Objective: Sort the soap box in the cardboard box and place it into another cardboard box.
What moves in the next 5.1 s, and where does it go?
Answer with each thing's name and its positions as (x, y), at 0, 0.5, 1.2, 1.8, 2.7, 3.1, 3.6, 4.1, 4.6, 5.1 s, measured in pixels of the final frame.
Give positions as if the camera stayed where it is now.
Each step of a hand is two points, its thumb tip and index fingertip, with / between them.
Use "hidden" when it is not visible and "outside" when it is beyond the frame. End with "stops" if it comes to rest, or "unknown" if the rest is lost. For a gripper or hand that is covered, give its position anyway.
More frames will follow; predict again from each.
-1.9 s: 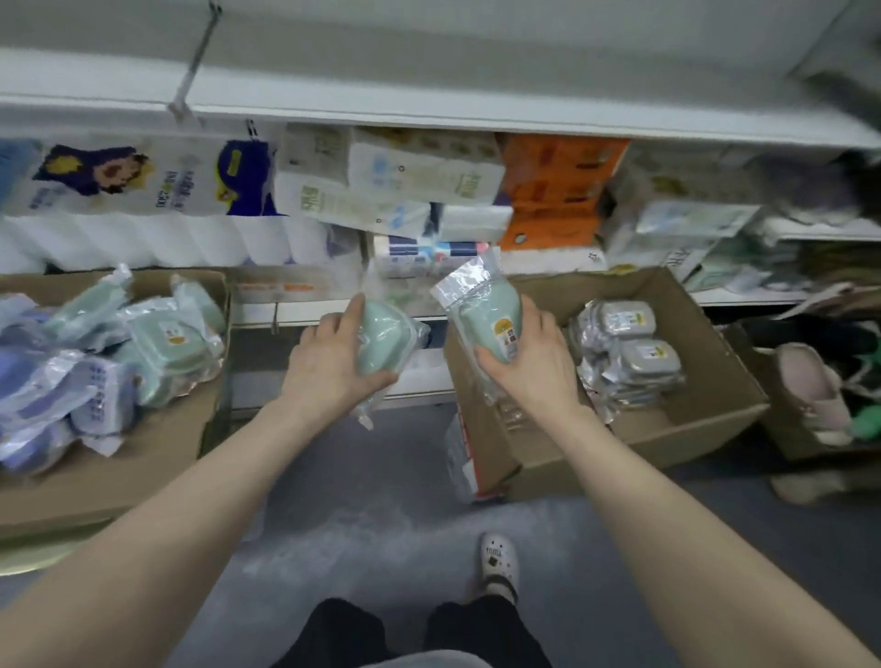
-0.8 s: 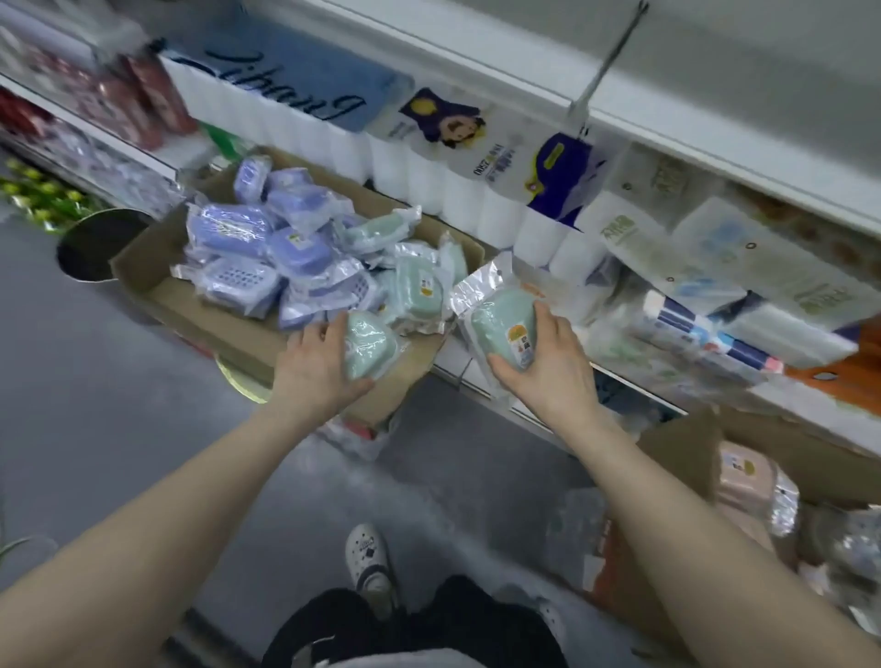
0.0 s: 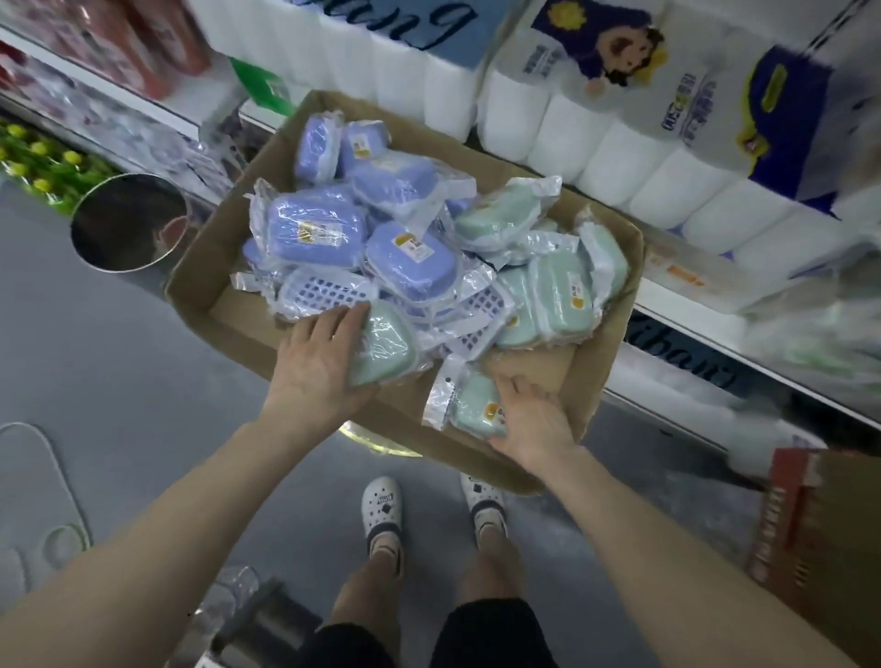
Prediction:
green soap box: (381, 344) (498, 404) (498, 422) stops
green soap box: (478, 404) (510, 438) hidden hidden hidden hidden hidden hidden hidden hidden
green soap box: (562, 292) (562, 292) (558, 284) (534, 344) (602, 303) (553, 332) (538, 355) stops
green soap box: (513, 306) (513, 306) (513, 306) (513, 306) (537, 329) (517, 354) hidden hidden hidden hidden
green soap box: (602, 258) (602, 258) (602, 258) (602, 258) (602, 258) (602, 258) (599, 258) (570, 268) (556, 277) (526, 276)
green soap box: (498, 216) (498, 216) (498, 216) (498, 216) (498, 216) (498, 216) (498, 216) (525, 200) (518, 205) (500, 177)
purple soap box: (472, 314) (472, 314) (439, 357) (410, 394) (419, 385) stops
left hand: (374, 389)/(358, 309) (474, 432)/(512, 361) (507, 324)/(527, 283) (449, 350)/(455, 315) (513, 334)/(541, 297) (461, 327)/(465, 285) (500, 353)/(509, 321) (513, 270)/(539, 225) (528, 282)/(542, 232) (476, 239)/(494, 208)
right hand: (488, 437)/(497, 376) (570, 374)/(585, 335) (562, 295)/(588, 281) (544, 382)/(558, 312) (603, 344)/(637, 279) (567, 370)/(572, 302) (604, 293)/(634, 260) (562, 275)/(596, 236) (544, 288)/(571, 255) (514, 302)/(549, 231)

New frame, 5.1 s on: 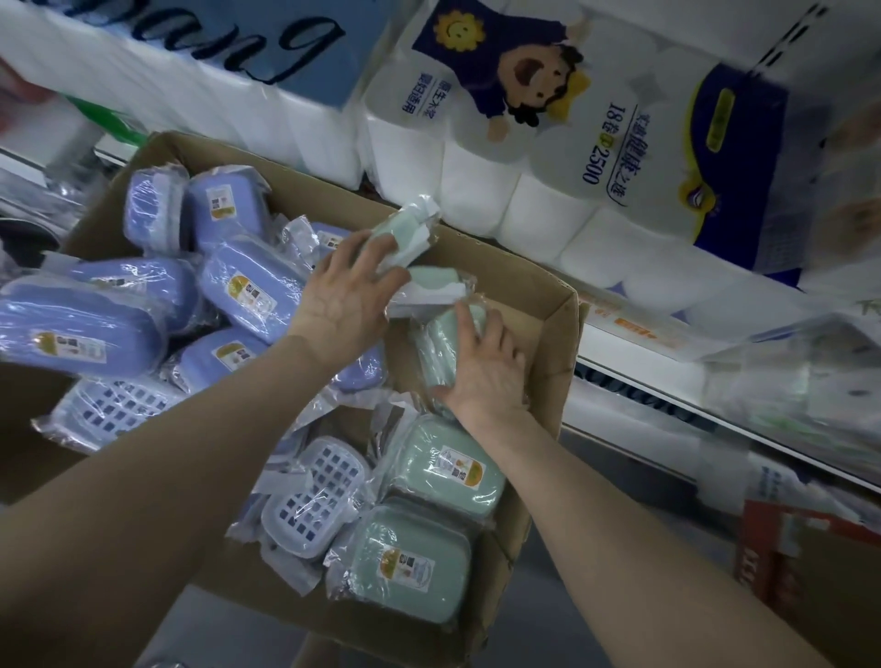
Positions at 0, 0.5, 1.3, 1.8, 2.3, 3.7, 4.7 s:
green soap box: (447, 347) (493, 323) (502, 345) (502, 345) (502, 345) hidden hidden
green soap box: (399, 237) (393, 249) (402, 319) (414, 327) (424, 337) (483, 316) (496, 321)
green soap box: (431, 287) (431, 287) (396, 420) (410, 424) (460, 402) (485, 400) (485, 400)
purple soap box: (223, 361) (223, 361) (223, 361) (223, 361) (223, 361) (223, 361) (263, 384)
purple soap box: (315, 496) (315, 496) (315, 496) (315, 496) (315, 496) (315, 496) (339, 399)
left hand: (374, 318)/(393, 278) (359, 338)/(379, 301) (360, 368)/(346, 347) (382, 361)/(367, 324) (407, 394)/(389, 317) (314, 378)/(317, 308) (190, 411)/(229, 354)
right hand: (431, 387)/(466, 300) (450, 339)/(480, 270) (439, 456)/(426, 404) (415, 457)/(432, 380) (465, 424)/(470, 387) (483, 353)/(499, 287) (347, 370)/(383, 346)

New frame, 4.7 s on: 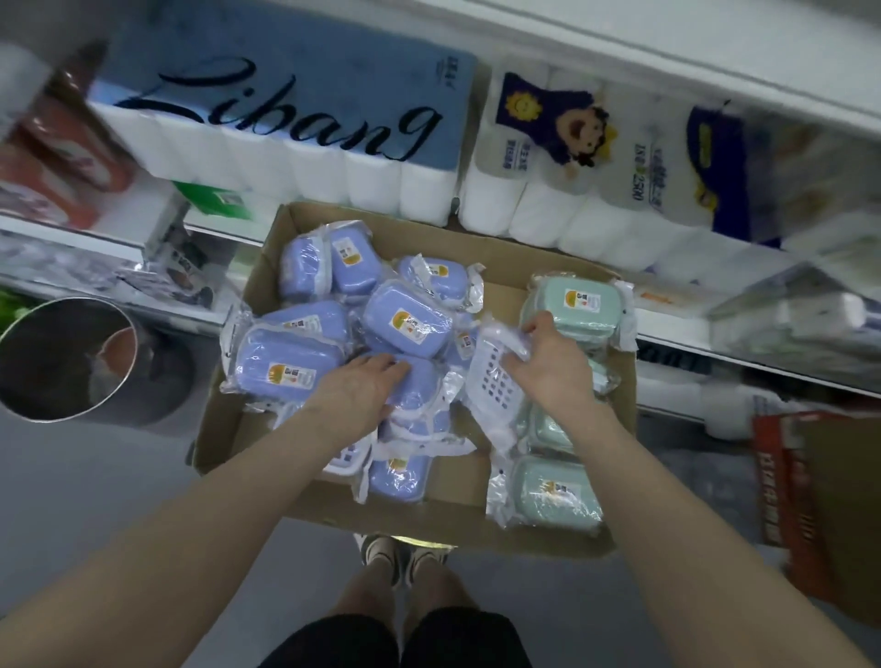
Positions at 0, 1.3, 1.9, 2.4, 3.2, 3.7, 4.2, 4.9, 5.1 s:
purple soap box: (288, 365) (288, 365) (288, 365) (309, 367) (288, 429) (285, 385) (286, 297) (292, 312) (292, 312)
purple soap box: (410, 386) (398, 377) (398, 377) (412, 357) (295, 329) (293, 320) hidden hidden hidden
purple soap box: (407, 320) (404, 303) (427, 332) stops
purple soap box: (337, 448) (337, 448) (337, 448) (337, 448) (337, 448) (337, 448) (337, 448) (326, 421) (298, 406)
purple soap box: (306, 266) (325, 243) (327, 238) (312, 242) stops
purple soap box: (493, 379) hidden (450, 271) (484, 290) stops
purple soap box: (420, 424) (420, 424) (420, 424) (420, 424) (420, 424) (420, 424) (412, 394) (379, 269) (370, 271)
left hand: (387, 408)/(403, 362) (318, 273)/(313, 216) (311, 267)/(313, 221) (294, 414)/(308, 346) (286, 463)/(274, 383) (282, 431)/(257, 357) (315, 349)/(322, 310) (296, 439)/(304, 415) (272, 397)/(291, 374)
right hand: (507, 354)/(526, 333) (404, 340)/(427, 276) (447, 299)/(464, 253) (419, 390)/(425, 329) (337, 359)/(309, 296) (344, 333)/(332, 300) (402, 422)/(440, 388) (404, 313)/(395, 254) (404, 309)/(388, 261)

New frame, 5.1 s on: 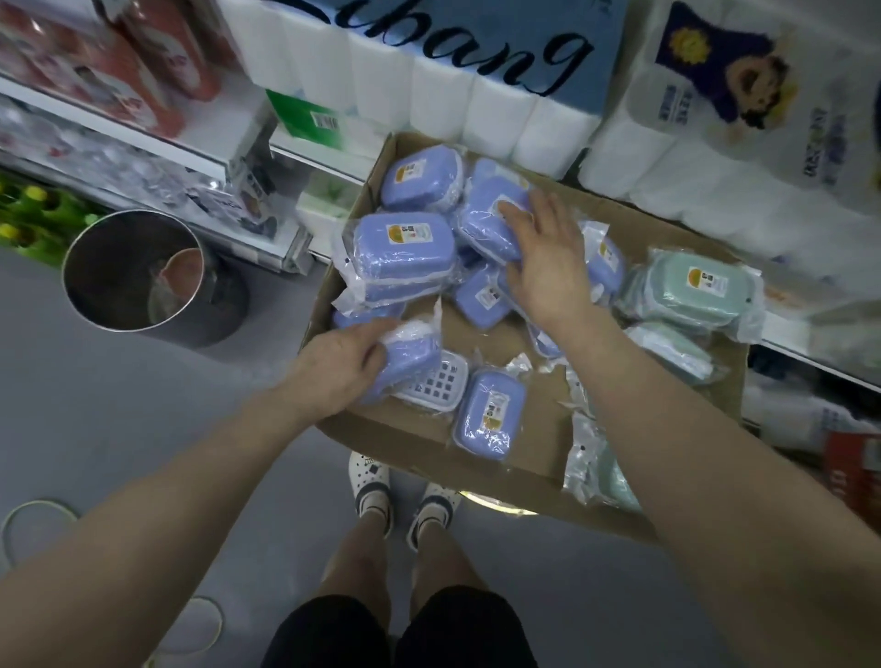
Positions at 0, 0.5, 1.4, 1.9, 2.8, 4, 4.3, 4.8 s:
purple soap box: (402, 355) (426, 378) (365, 365) (374, 360) (420, 384) (395, 379) hidden hidden
purple soap box: (490, 412) (479, 417) (522, 405) (522, 405) (510, 399) (440, 398) stops
purple soap box: (493, 220) (508, 229) (508, 229) (508, 229) (508, 229) (503, 272) (412, 378) (370, 368)
purple soap box: (435, 381) (427, 391) (414, 405) (466, 354) hidden hidden hidden hidden
purple soap box: (563, 335) (563, 335) (563, 335) (563, 335) (563, 335) (546, 312) (540, 304) (488, 297)
left hand: (384, 343)/(395, 321) (427, 406)/(410, 344) (364, 379)/(345, 334) (369, 369)/(352, 324) (411, 416)/(421, 353) (460, 303)/(499, 219) (381, 428)/(407, 337) (392, 328)/(368, 277)
right hand: (520, 267)/(512, 212) (475, 422)/(478, 372) (433, 399)/(448, 383) (459, 385)/(478, 354) (489, 413)/(552, 363) (535, 305)/(568, 263) (528, 332)/(560, 280) (493, 334)/(501, 278)

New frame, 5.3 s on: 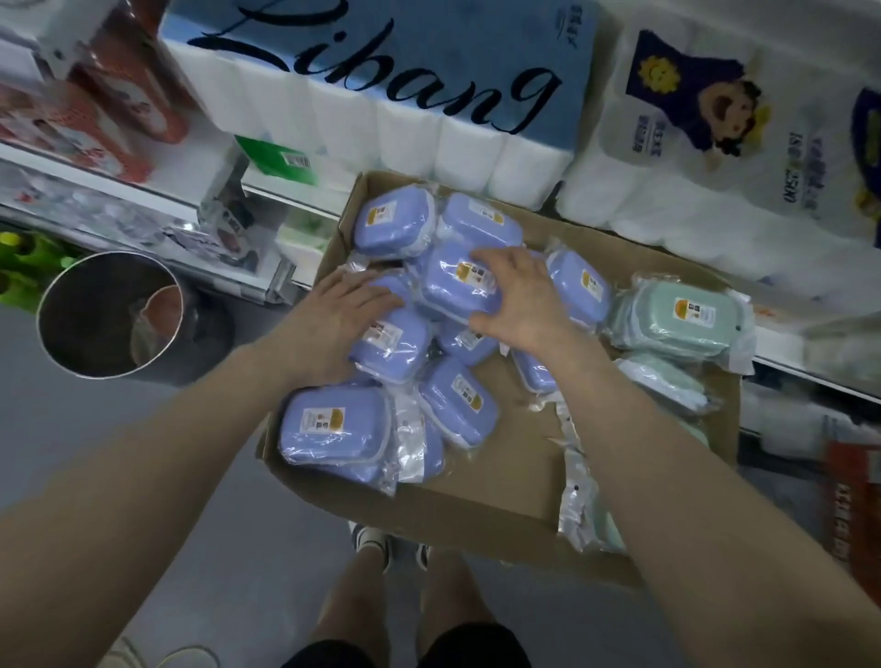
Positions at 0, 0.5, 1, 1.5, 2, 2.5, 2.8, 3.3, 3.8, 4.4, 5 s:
purple soap box: (390, 342) (415, 341) (395, 365) (395, 365) (395, 365) (395, 365) (395, 365) (395, 365) (395, 365) (395, 365) (363, 393)
purple soap box: (580, 287) (580, 287) (580, 287) (580, 287) (557, 279) (473, 390) (450, 388) (501, 421) (516, 399) (526, 400) hidden
purple soap box: (461, 281) (429, 309) stops
purple soap box: (534, 368) (540, 352) (556, 343) (436, 243) (453, 263) stops
purple soap box: hidden hidden hidden (522, 346) (522, 346) (522, 346) (522, 346) (506, 345) (541, 349) (581, 322) (479, 399)
left hand: (354, 370)/(389, 302) (435, 375)/(416, 258) (440, 377)/(434, 287) (405, 305)/(396, 238) (427, 297)/(414, 242) (423, 312)/(425, 249) (418, 317)/(429, 255) (393, 352)/(384, 284) (493, 427)/(520, 412) (495, 389)/(517, 377) (339, 478)/(330, 398)
right hand: (473, 319)/(475, 257) (534, 309)/(549, 285) (541, 352)/(587, 316) (438, 288)/(445, 228) (555, 317)/(581, 257) (470, 428)/(492, 356) (428, 399)/(474, 346) (503, 373)/(529, 324) (529, 367)/(553, 342) (566, 325)/(587, 312) (459, 411)/(485, 364)

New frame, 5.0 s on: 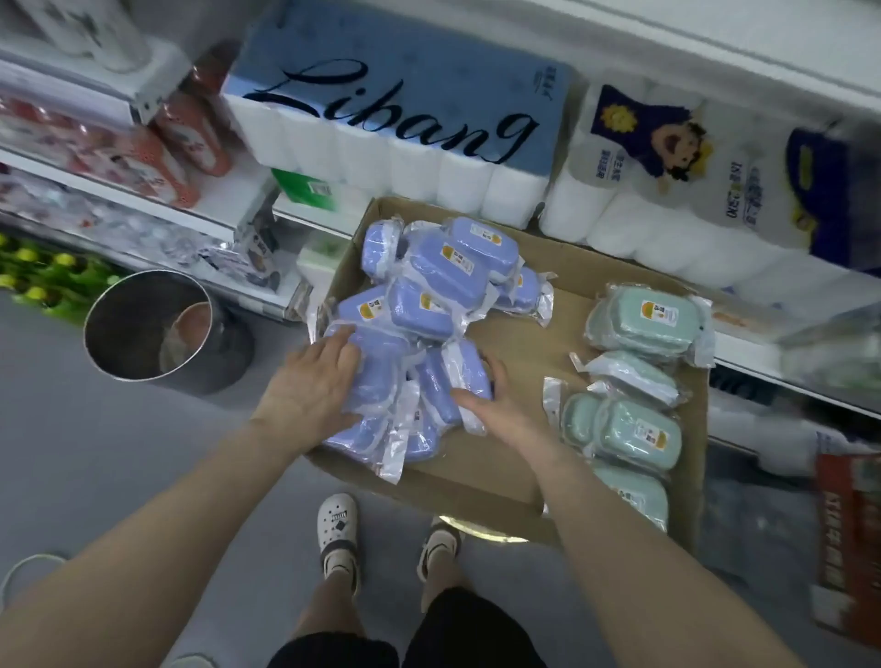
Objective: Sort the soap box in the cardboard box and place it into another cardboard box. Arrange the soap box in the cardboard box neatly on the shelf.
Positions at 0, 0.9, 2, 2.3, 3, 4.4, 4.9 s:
purple soap box: (369, 369) (297, 181) outside outside outside outside outside
purple soap box: (467, 375) (472, 133) outside outside outside outside outside
left hand: (346, 442)/(341, 372) (311, 256)/(273, 99) outside outside outside outside outside
right hand: (450, 389)/(475, 353) (460, 216)/(556, 84) outside outside outside outside outside

